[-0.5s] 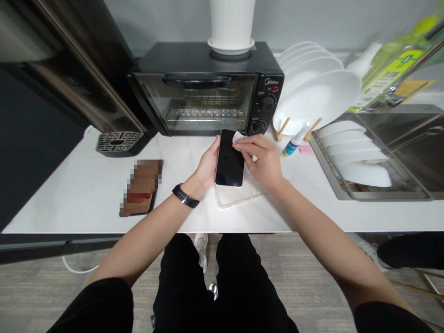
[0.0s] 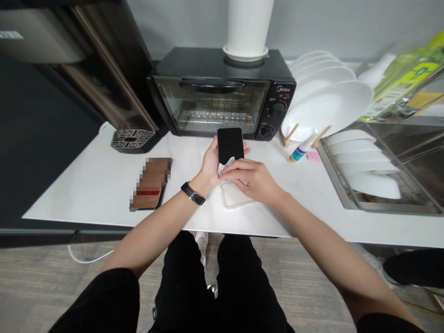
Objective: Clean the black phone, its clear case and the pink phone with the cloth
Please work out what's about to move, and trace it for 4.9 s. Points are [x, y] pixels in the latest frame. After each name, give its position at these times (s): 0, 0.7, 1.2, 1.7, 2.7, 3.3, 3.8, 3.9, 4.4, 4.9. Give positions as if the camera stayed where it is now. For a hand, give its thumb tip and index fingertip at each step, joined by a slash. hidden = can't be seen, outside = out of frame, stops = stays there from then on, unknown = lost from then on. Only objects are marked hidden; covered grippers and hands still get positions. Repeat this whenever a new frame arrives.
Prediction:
pink phone with black screen: [231, 154] [242, 172] [239, 158] [237, 155] [238, 179] [254, 192] [253, 192] [253, 192] [252, 190] [256, 192]
small white cleaning cloth: [227, 167] [235, 145] [245, 155] [233, 169] hidden [262, 152] stops
left hand: [219, 136]/[240, 136] [238, 144]/[247, 148] [229, 139]/[246, 138] [225, 137]/[245, 138] [255, 161]/[253, 166] [253, 204]/[257, 180] [248, 203]/[255, 180] [249, 205]/[256, 181] [247, 205]/[257, 183] [252, 205]/[260, 183]
right hand: [230, 176]/[220, 181] [236, 153]/[225, 154] [250, 164]/[240, 166] [235, 179]/[225, 180] [257, 187]/[251, 153] [254, 207]/[254, 179] [260, 210]/[256, 181] [261, 210]/[256, 181] [260, 210]/[254, 177] [259, 208]/[254, 182]

